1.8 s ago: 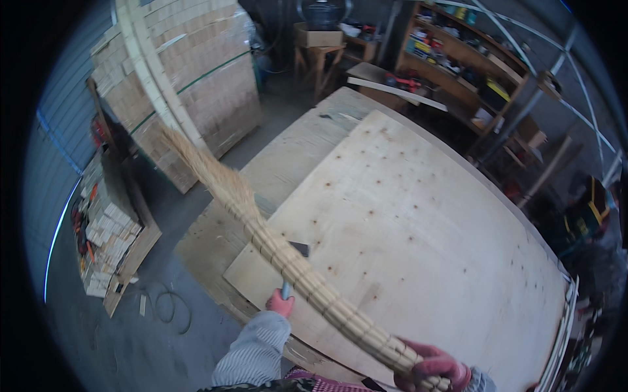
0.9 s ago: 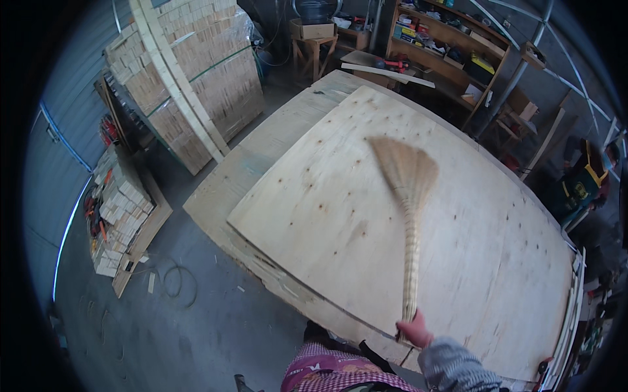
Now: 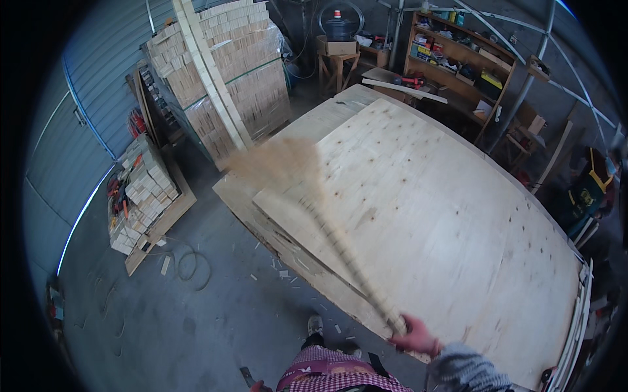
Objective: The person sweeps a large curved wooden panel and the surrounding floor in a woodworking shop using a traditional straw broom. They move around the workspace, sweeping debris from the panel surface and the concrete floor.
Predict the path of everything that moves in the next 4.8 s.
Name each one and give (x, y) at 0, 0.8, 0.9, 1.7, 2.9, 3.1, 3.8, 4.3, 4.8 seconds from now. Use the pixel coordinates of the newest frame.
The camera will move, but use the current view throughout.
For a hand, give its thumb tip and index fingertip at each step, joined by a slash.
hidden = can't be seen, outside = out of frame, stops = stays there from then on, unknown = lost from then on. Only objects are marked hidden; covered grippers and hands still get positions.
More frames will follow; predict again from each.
straw broom: (312, 208) (336, 210) (323, 220) (304, 183) (303, 222) (364, 263) (398, 336) (393, 321) (384, 301)
hammer with grey-blue handle: (247, 376) (242, 369) (243, 370) outside (213, 268) (223, 228) (258, 183) (254, 186) (250, 186)
left hand: (260, 370)/(264, 376) (253, 372)/(258, 381) (254, 375)/(260, 383) (265, 389)/outside (229, 300)/(225, 304) (236, 262)/(231, 266) (242, 212)/(238, 202) (246, 204)/(238, 204) (262, 287)/(259, 281)
right hand: (390, 339)/(391, 319) (377, 295)/(384, 278) (368, 335)/(373, 315) (359, 276)/(366, 247) (385, 311)/(388, 292) (442, 365)/(444, 355) outside outside outside

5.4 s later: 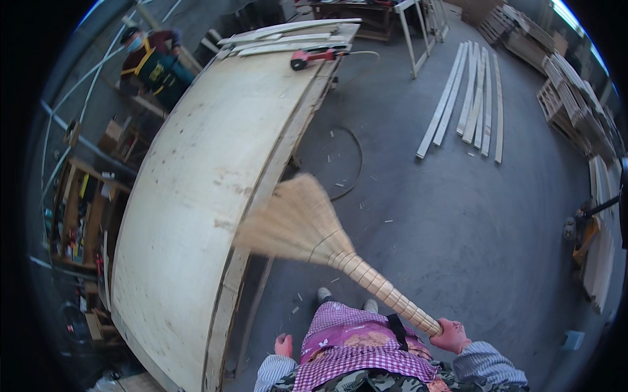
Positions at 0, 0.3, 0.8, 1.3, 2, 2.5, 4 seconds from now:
straw broom: (332, 253) (417, 181) (433, 139) (426, 72) (402, 99) (406, 58) (350, 84)
tan air hose: (359, 162) (359, 162) (359, 162) (359, 162) (359, 162) (359, 162) (340, 217)
left hand: (288, 336)/(283, 335) (305, 288)/(301, 287) (341, 168)/(336, 172) (377, 155)/(373, 162) (386, 68)/(379, 78) (373, 56)/(372, 69) (292, 104)/(287, 112)
right hand: (432, 338)/(436, 328) (436, 288)/(439, 285) (446, 186)/(448, 192) (433, 81)/(434, 85) (431, 104)/(432, 113) (417, 68)/(418, 70) (363, 98)/(364, 98)

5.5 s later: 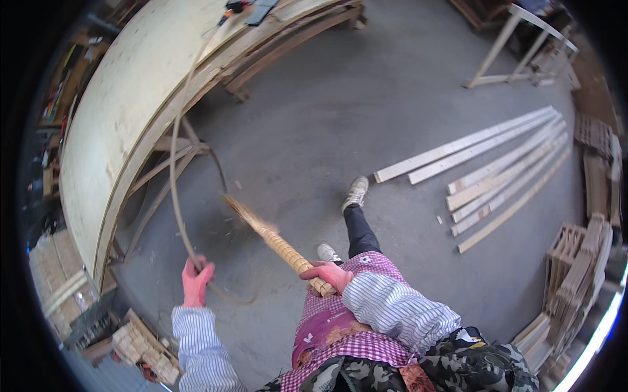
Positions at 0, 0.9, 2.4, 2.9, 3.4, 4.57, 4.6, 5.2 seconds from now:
straw broom: (277, 242) (337, 265) (404, 280) (441, 302) (382, 336) (261, 326) (254, 327) (241, 180)
tan air hose: (182, 230) (147, 275) (334, 178) stops
left hand: (211, 267)/(204, 262) (195, 325)/(182, 317) outside outside outside outside/(320, 391) outside/(317, 390) (277, 373)/(282, 369)
right hand: (304, 276)/(303, 271) (366, 303)/(361, 294) (402, 317)/(403, 303) (459, 338)/(455, 333) (375, 364)/(377, 364) (294, 344)/(298, 344) (289, 342)/(294, 343) (265, 202)/(273, 202)

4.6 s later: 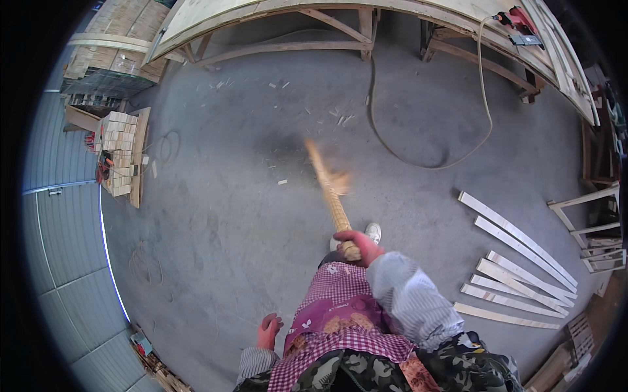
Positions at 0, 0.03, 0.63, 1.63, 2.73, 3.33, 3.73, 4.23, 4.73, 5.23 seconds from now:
straw broom: (330, 194) (325, 187) (438, 89) (318, 67) (305, 63) (276, 78) (282, 76) (238, 130) (272, 65) (235, 76)
left hand: (274, 320)/(274, 315) (274, 318)/(274, 313) (266, 259)/(268, 260) (293, 218)/(295, 224) (310, 223)/(314, 229) (286, 243)/(293, 248) (278, 240)/(285, 244) (271, 249)/(279, 253) (262, 224)/(270, 228) (274, 209)/(284, 215)
right hand: (342, 238)/(343, 242) (344, 231)/(344, 236) (445, 115)/(447, 121) (366, 96)/(368, 103) (345, 82)/(349, 92) (286, 107)/(293, 109) (318, 81)/(324, 91) (243, 156)/(247, 160) (289, 76)/(290, 80) (230, 104)/(237, 105)

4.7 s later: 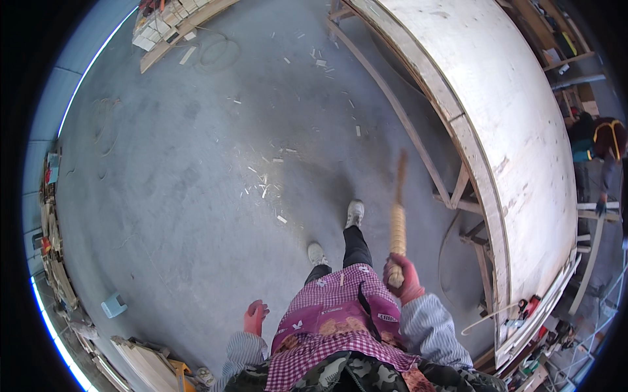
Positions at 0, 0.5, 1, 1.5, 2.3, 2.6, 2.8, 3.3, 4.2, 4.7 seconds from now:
straw broom: (398, 216) (356, 136) (362, 129) (359, 95) (324, 24) (290, 18) (279, 2) (340, 12) (358, 31) outside
left hand: (260, 305)/(260, 302) (285, 319)/(285, 318) (286, 284)/(284, 286) (268, 273)/(270, 277) (268, 240)/(270, 242) (264, 208)/(268, 213) (245, 171)/(247, 176) (256, 161)/(258, 166) (251, 184)/(251, 186) (258, 103)/(267, 114)
right hand: (396, 255)/(392, 260) (324, 175)/(328, 181) (357, 184)/(352, 187) (332, 95)/(332, 98) (323, 45)/(327, 50) (319, 34)/(313, 39) (363, 27)/(359, 36) (467, 158)/(444, 150) (458, 192)/(455, 169) (384, 102)/(374, 95)

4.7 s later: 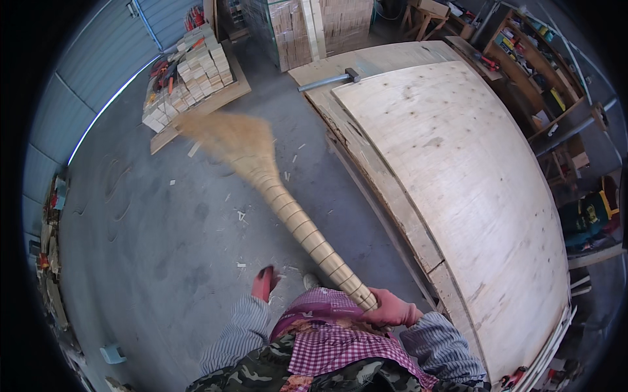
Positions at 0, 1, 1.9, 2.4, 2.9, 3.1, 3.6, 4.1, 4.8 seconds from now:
straw broom: (272, 191) (241, 310) (301, 342) outside (295, 351) (265, 290) (298, 296) (285, 243) (274, 344)
left hand: (266, 265)/(274, 268) (222, 315)/(241, 304) (287, 348)/(297, 335) (369, 389)/(372, 384) (405, 363)/(408, 357) (387, 364)/(390, 358) (402, 343)/(405, 338) (409, 345)/(413, 340) (377, 380)/(380, 372)
right hand: (361, 319)/(357, 301) (370, 163)/(376, 163) (290, 233)/(278, 232) (343, 363)/(336, 357) (298, 314)/(295, 306) (276, 248)/(275, 239) (327, 228)/(322, 222) (298, 188)/(290, 186) (265, 304)/(257, 298)

